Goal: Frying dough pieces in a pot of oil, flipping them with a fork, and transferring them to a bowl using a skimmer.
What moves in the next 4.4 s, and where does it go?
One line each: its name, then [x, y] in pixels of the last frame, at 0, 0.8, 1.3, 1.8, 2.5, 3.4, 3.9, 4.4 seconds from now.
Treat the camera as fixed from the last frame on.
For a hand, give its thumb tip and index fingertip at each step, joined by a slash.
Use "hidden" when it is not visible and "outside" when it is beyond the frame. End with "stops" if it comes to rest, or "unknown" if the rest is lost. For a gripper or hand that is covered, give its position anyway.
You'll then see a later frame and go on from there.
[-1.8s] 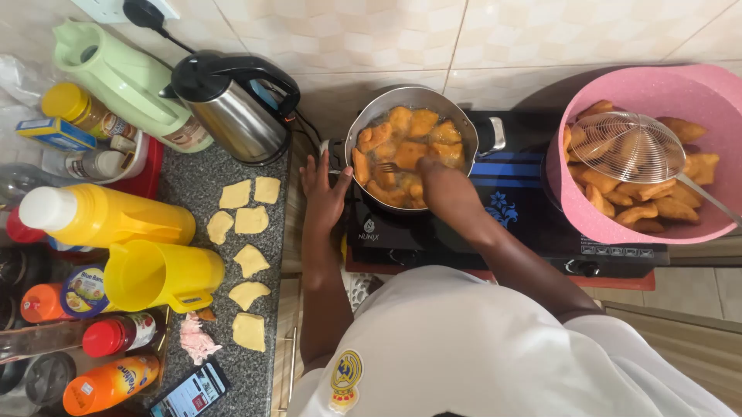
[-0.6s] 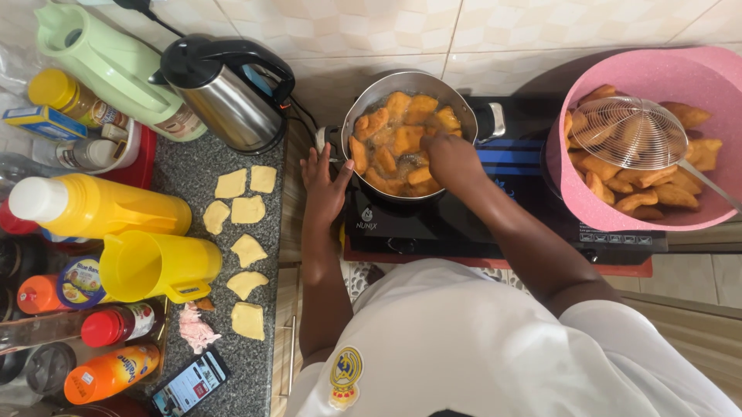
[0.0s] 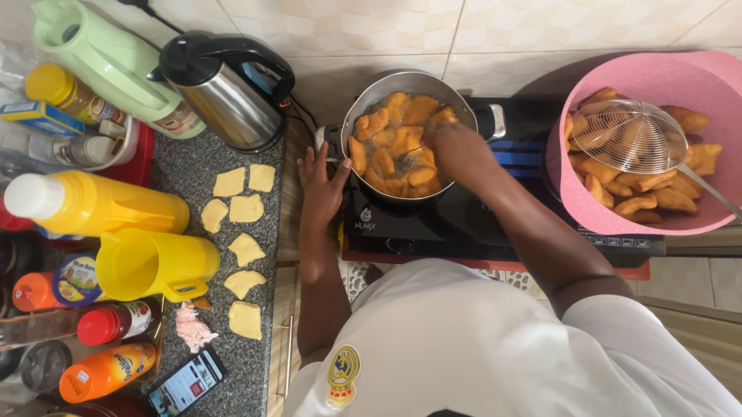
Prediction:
metal fork: [414, 160] [425, 140] [443, 152] [459, 164] [437, 167] [432, 170] [461, 166] [481, 162]
left hand: [351, 160]/[323, 142] [335, 155]/[297, 136] [343, 155]/[306, 135] [342, 154]/[306, 134] [340, 158]/[306, 138] [357, 155]/[311, 135] [344, 164]/[303, 146] [314, 206]/[276, 179]
right hand: [435, 149]/[432, 149] [438, 150]/[438, 151] [469, 156]/[465, 161] [481, 158]/[474, 165] [461, 163]/[454, 161] [467, 171]/[459, 171] [484, 163]/[479, 161] [503, 166]/[492, 156]

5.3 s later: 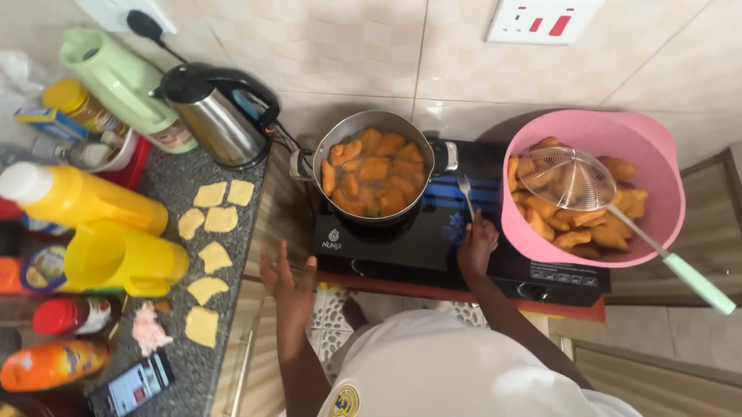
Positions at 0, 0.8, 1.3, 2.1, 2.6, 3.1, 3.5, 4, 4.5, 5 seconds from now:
small brown fried dough scrap: [163, 306] [163, 306] [163, 306] [163, 306] [163, 306] [156, 309] [149, 312] hidden hidden hidden
left hand: [316, 260]/[284, 241] [343, 291]/[311, 278] [336, 272]/[306, 254] [296, 310]/[272, 297] [230, 310]/[208, 317] [171, 309]/[161, 309] [154, 310]/[148, 318] outside/[406, 409] [454, 385]/[461, 397] [404, 347]/[420, 317]
right hand: [470, 226]/[478, 209] [473, 224]/[483, 205] [453, 261]/[454, 248] [412, 263]/[410, 254] [409, 263]/[406, 252] [402, 262]/[400, 251] [413, 260]/[411, 248] [416, 274]/[409, 258] [465, 292]/[457, 272] [663, 270]/[684, 234]

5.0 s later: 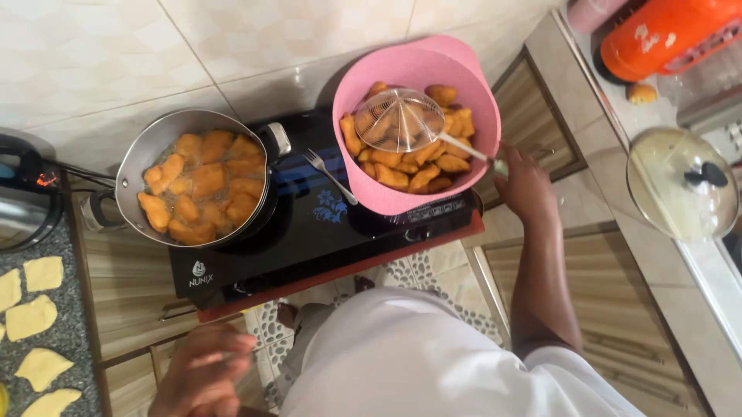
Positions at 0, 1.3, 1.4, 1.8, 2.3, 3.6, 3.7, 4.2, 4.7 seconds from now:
wire skimmer with mint-green handle: [423, 129] [393, 74] [360, 78] [223, 166] [247, 148] [237, 78] [243, 71] [224, 86] [110, 214]
large pink bowl: [416, 125] [416, 125] [416, 125] [417, 122] [410, 127] [401, 123] [404, 118] [417, 111] [417, 111]
left hand: [237, 403]/[243, 363] [386, 251]/[389, 248] [380, 251]/[372, 258] [330, 195]/[335, 185] [353, 195]/[359, 197] [323, 174]/[330, 187] [326, 170]/[333, 182] [317, 178]/[326, 171] [266, 245]/[274, 233]
right hand: [497, 181]/[503, 143] [351, 216]/[338, 205] [349, 223]/[328, 206] [482, 61]/[492, 38] [465, 53]/[456, 44] [478, 80]/[474, 64] [480, 64]/[474, 81] [411, 149]/[393, 119] [404, 70]/[406, 48]

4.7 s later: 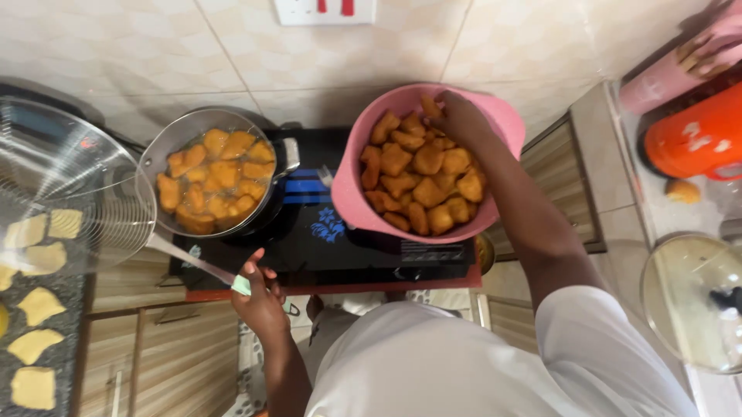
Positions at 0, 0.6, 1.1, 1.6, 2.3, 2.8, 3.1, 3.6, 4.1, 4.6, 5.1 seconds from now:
wire skimmer with mint-green handle: [104, 214] outside outside [72, 176] [57, 185] [203, 163] [186, 174] [162, 183] [209, 176] [205, 178] [190, 184]
left hand: [248, 262]/[259, 252] [118, 268]/[135, 257] [135, 269]/[162, 267] [216, 235]/[237, 215] [178, 282]/[196, 251] [107, 299]/[123, 280] [80, 295]/[111, 273] [72, 302]/[102, 280] [70, 299]/[98, 278] [87, 290]/[115, 267] [76, 301]/[103, 279]
right hand: [428, 123]/[436, 101] [388, 207]/[402, 212] [338, 153]/[353, 154] [217, 279]/[213, 249] [202, 305]/[198, 300] [295, 240]/[293, 212] [279, 222]/[260, 196] [265, 196]/[232, 183] [316, 197]/[280, 184] [297, 203]/[273, 184] [291, 217]/[272, 194]

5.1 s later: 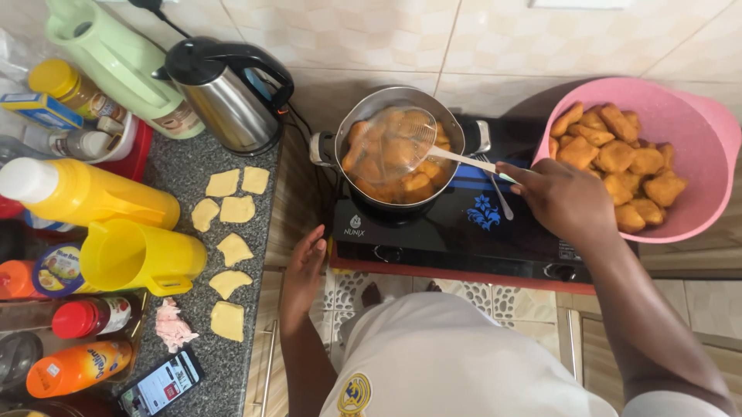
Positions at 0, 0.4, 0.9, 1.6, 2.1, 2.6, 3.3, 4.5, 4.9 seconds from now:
wire skimmer with mint-green handle: [417, 148] [422, 133] [408, 152] [409, 150] [424, 125] [413, 138] [431, 124] [447, 126] [443, 131]
left hand: [322, 242]/[322, 227] [309, 246]/[307, 230] [313, 241]/[311, 224] [315, 235]/[314, 220] [315, 226]/[314, 210] [311, 204]/[307, 186] [320, 155]/[314, 145] [328, 164]/[312, 153] [330, 159]/[313, 150]
right hand: [524, 188]/[504, 165] [527, 180]/[517, 157] [504, 195]/[495, 177] [488, 190]/[477, 170] [513, 174]/[500, 152] [497, 184]/[483, 161] [503, 176]/[495, 153] [523, 176]/[514, 171] [516, 181]/[510, 172]

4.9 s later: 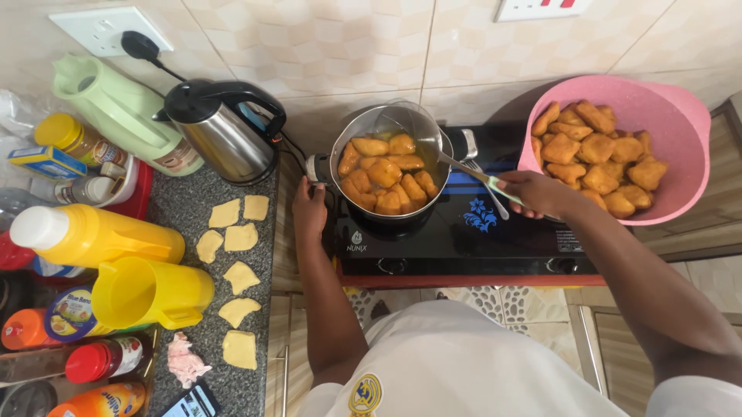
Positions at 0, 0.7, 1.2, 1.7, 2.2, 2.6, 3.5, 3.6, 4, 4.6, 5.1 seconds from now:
wire skimmer with mint-green handle: [427, 147] [415, 157] [405, 167] [400, 168] [404, 168] [402, 171] [402, 168] [404, 166] [405, 168] [405, 167] [412, 171]
left hand: [322, 184]/[305, 177] [323, 183]/[306, 176] [325, 185]/[309, 178] [325, 180]/[307, 179] [299, 177]/[278, 170] [155, 59]/[96, 45] [279, 112]/[206, 89] [301, 154]/[266, 128] [299, 203]/[273, 186] [304, 209]/[279, 192] [301, 211]/[282, 192]
right hand: [501, 186]/[495, 178] [490, 192]/[480, 187] [482, 194]/[473, 206] [472, 202]/[464, 202] [473, 204]/[465, 205] [470, 208]/[461, 220] [467, 207]/[459, 210] [471, 207]/[463, 206] [468, 214]/[459, 212] [470, 227]/[458, 236] [475, 246]/[463, 240]

